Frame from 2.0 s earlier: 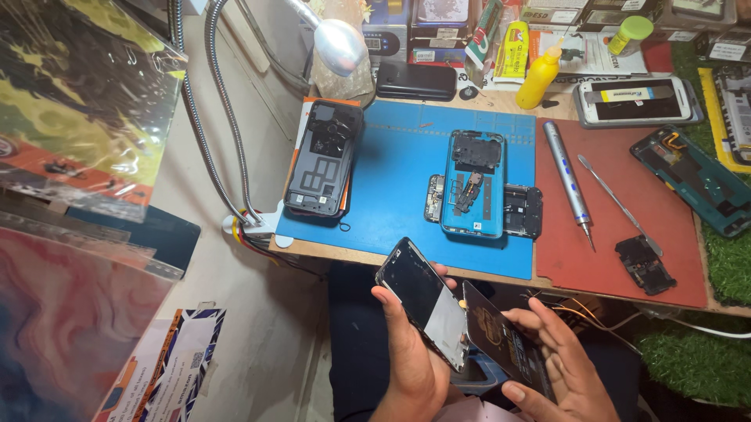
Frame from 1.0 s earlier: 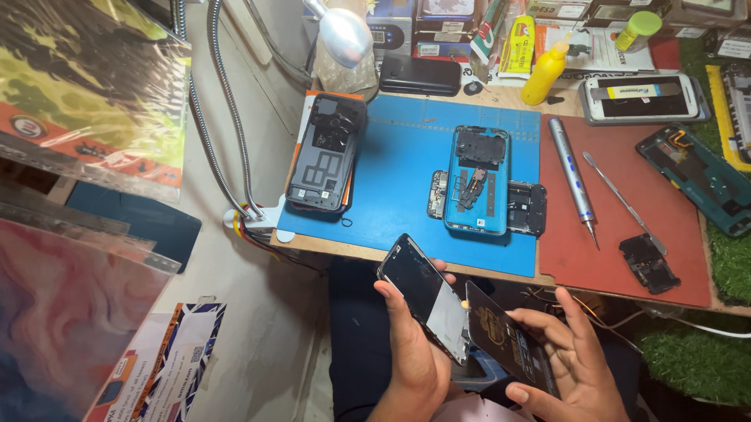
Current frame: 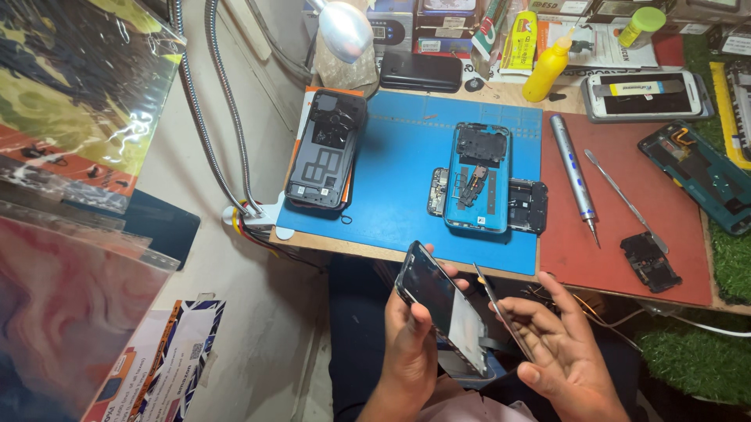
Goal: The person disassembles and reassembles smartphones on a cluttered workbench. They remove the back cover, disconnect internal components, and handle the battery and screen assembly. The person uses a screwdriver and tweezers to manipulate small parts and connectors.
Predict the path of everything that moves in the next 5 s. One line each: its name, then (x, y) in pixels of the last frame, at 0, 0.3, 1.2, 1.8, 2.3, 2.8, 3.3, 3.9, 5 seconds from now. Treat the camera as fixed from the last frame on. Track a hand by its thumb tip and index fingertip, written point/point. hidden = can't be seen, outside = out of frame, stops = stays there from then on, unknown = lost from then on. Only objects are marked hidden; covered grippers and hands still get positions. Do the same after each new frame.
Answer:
phone chassis with battery and circuit board: (442, 307) (456, 314) (455, 314) (460, 313) (459, 312) (458, 310) (461, 311) stops
black replacement LCD screen with gold print: (505, 315) (510, 309) (499, 318) (494, 314) (489, 315) (490, 308) (491, 308) (486, 312) (472, 315)
left hand: (414, 311)/(432, 253) (441, 323)/(444, 256) (456, 334)/(447, 263) (475, 338)/(455, 267) (482, 336)/(460, 270) (490, 329)/(460, 265) (494, 329)/(464, 268) (496, 329)/(468, 268) (496, 341)/(465, 268)
right hand: (523, 353)/(545, 276) (536, 351)/(535, 271) (510, 370)/(523, 288) (495, 368)/(507, 290) (490, 369)/(496, 303) (491, 359)/(498, 299) (489, 357)/(496, 299) (491, 362)/(494, 310) (479, 370)/(481, 319)

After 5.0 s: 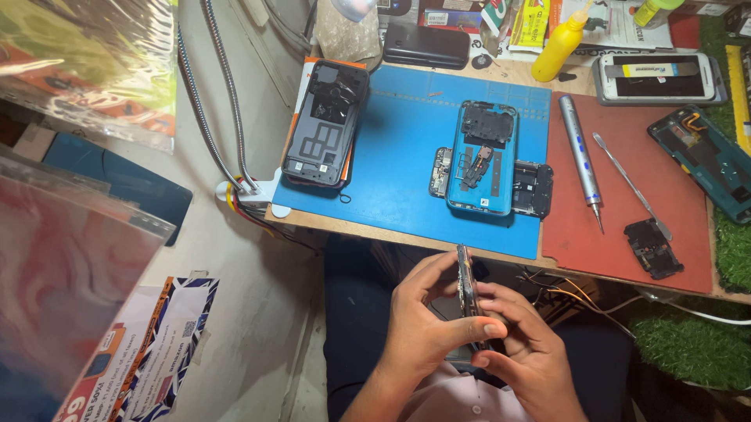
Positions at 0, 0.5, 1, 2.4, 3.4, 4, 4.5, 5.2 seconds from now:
black replacement LCD screen with gold print: (473, 299) (465, 296) (456, 319) (456, 337) (470, 318) (465, 314) (464, 310) hidden
left hand: (499, 326)/(467, 251) (485, 303)/(465, 260) (413, 282)/(454, 256) (399, 307)/(480, 268) (452, 285)/(472, 281) (445, 281)/(468, 278) (437, 280)/(459, 266) (447, 270)/(492, 254)
right hand: (478, 354)/(481, 304) (469, 353)/(476, 305) (490, 399)/(488, 331) (495, 386)/(495, 339) (499, 375)/(509, 333) (500, 375)/(508, 333) (494, 369)/(505, 339) (497, 376)/(497, 354)

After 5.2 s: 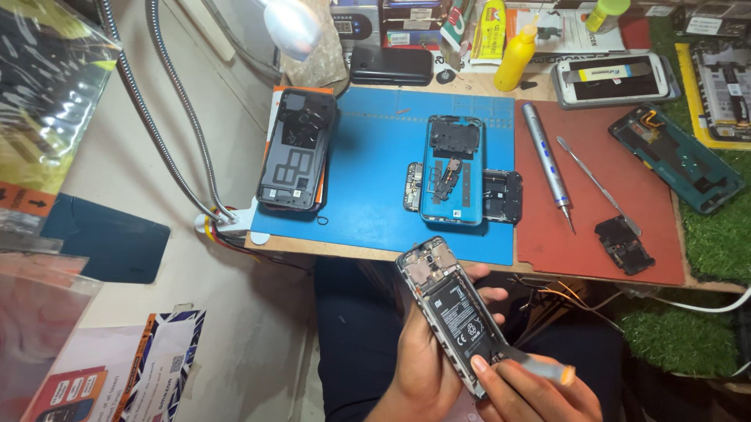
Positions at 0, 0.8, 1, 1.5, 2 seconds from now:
phone chassis with battery and circuit board: (453, 314) (471, 298) (479, 307) (495, 315) (500, 324)
left hand: (422, 281)/(466, 261) (462, 289)/(481, 266) (468, 297)/(485, 276) (471, 315)/(495, 295) (488, 320)/(501, 292)
right hand: (481, 382)/(478, 360) (470, 389)/(494, 371) (481, 381)/(506, 362) (487, 344)/(495, 337) (520, 314)/(559, 253)

